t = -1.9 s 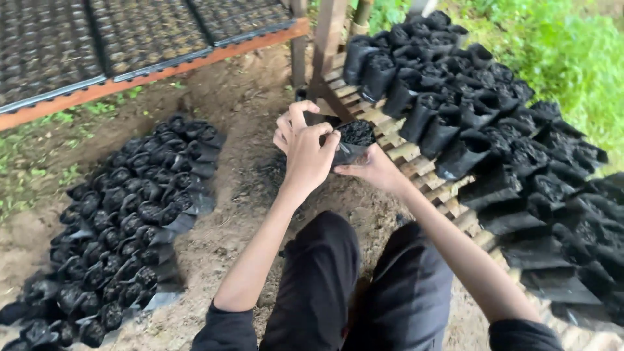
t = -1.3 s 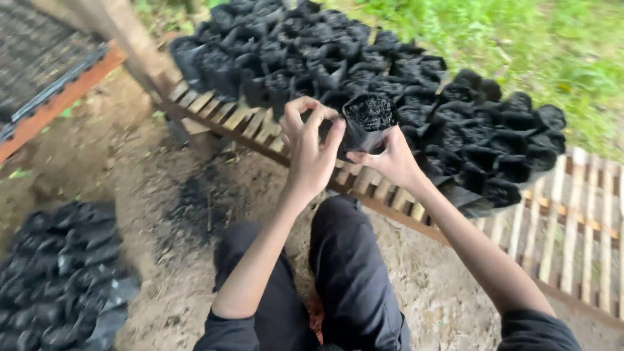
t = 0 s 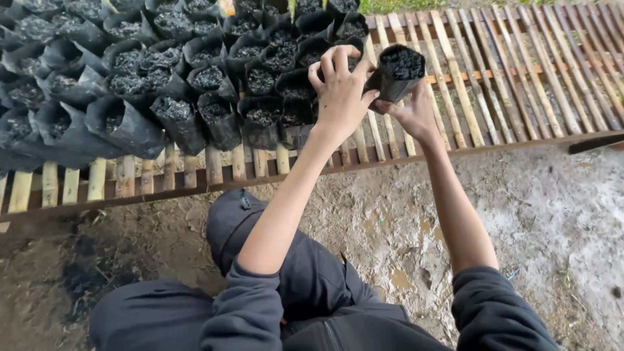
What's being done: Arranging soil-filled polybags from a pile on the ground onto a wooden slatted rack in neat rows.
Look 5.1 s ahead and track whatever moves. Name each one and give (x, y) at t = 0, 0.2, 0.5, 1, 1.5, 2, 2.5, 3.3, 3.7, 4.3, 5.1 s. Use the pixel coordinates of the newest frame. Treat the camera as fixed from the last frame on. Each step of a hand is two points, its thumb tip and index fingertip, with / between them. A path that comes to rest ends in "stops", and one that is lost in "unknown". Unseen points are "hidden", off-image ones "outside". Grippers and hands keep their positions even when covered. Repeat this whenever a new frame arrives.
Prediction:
black soil-filled polybag: (398, 72) (377, 91) (367, 97) (368, 95) (368, 92) (374, 95) (378, 90) (376, 88) (378, 84) (376, 88) (373, 90)
left hand: (377, 93)/(369, 65) (359, 97)/(357, 72) (351, 97)/(356, 84) (355, 101)/(353, 98) (356, 100)/(356, 100) (353, 99)/(353, 102) (350, 99)/(351, 94) (351, 97)/(353, 84) (360, 91)/(361, 82) (361, 64)/(360, 70) (351, 70)/(349, 69)
right hand: (375, 104)/(397, 70) (361, 116)/(381, 101) (353, 121)/(371, 92) (362, 124)/(375, 112) (361, 120)/(371, 110) (364, 124)/(374, 111) (358, 114)/(377, 100) (363, 115)/(372, 99) (363, 114)/(371, 96) (355, 113)/(362, 99) (356, 115)/(359, 106)

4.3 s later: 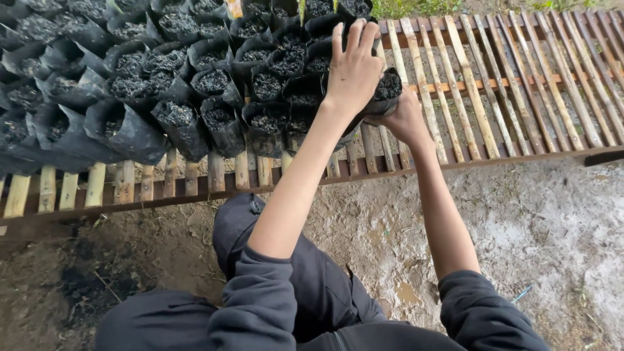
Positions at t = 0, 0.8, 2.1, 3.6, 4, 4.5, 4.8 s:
black soil-filled polybag: (387, 92) (383, 94) (381, 99) (374, 91) stops
left hand: (372, 66)/(371, 73) (361, 73)/(360, 72) (366, 69)/(373, 72) (358, 17)/(357, 8) (346, 16)/(353, 7) stops
right hand: (364, 118)/(371, 103) (365, 120)/(368, 110) (359, 122)/(377, 96) (365, 112)/(376, 89) (365, 111)/(376, 88) (360, 110)/(401, 72) (359, 111)/(374, 79)

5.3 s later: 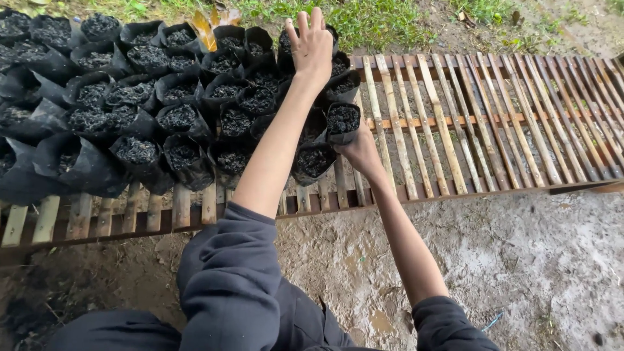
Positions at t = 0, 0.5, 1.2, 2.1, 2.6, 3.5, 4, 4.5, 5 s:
left hand: (317, 53)/(325, 48) (319, 47)/(330, 35) (384, 71)/(397, 67) (318, 73)/(329, 58) (319, 95)/(322, 92) (324, 97)/(322, 94) (343, 105)/(331, 96) (350, 132)/(354, 104) (350, 131)/(354, 106)
right hand: (333, 146)/(335, 138) (335, 160)/(342, 116) (334, 156)/(332, 136) (335, 153)/(345, 114) (334, 151)/(340, 113) (338, 150)/(349, 122) (339, 143)/(344, 128) (338, 144)/(350, 133) (341, 146)/(353, 139)

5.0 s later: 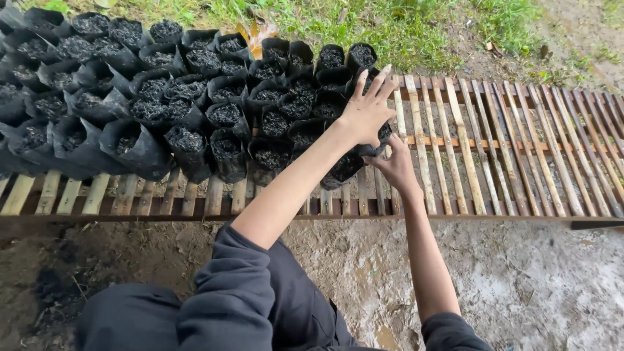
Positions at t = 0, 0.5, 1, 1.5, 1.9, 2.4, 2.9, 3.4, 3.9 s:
left hand: (377, 144)/(383, 121) (373, 145)/(382, 116) (374, 143)/(386, 115) (365, 138)/(368, 116) (362, 138)/(366, 117) (362, 143)/(364, 127) (351, 136)/(346, 127) (194, 150)/(185, 140) (83, 224)/(27, 203)
right hand: (366, 158)/(378, 153) (366, 158)/(376, 148) (363, 161)/(377, 130) (361, 161)/(367, 152) (360, 162)/(367, 153) (363, 164)/(369, 147) (369, 173)/(395, 131) (334, 135)/(344, 107) (104, 204)/(85, 191)

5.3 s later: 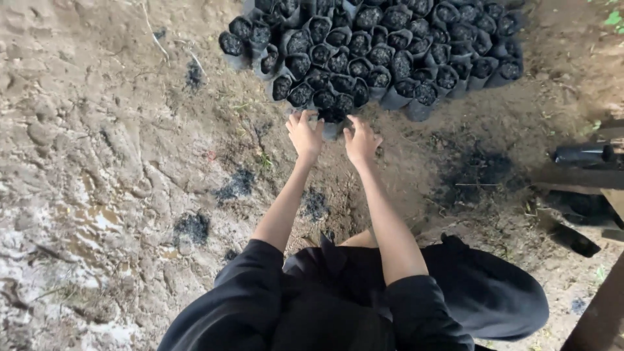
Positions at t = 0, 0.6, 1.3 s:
black soil-filled polybag: (331, 123) (331, 123) (467, 152)
left hand: (322, 120)/(315, 115) (323, 129)/(320, 126) (470, 160)/(473, 165)
right hand: (347, 128)/(349, 116) (352, 142)/(353, 136) (447, 175)/(463, 158)

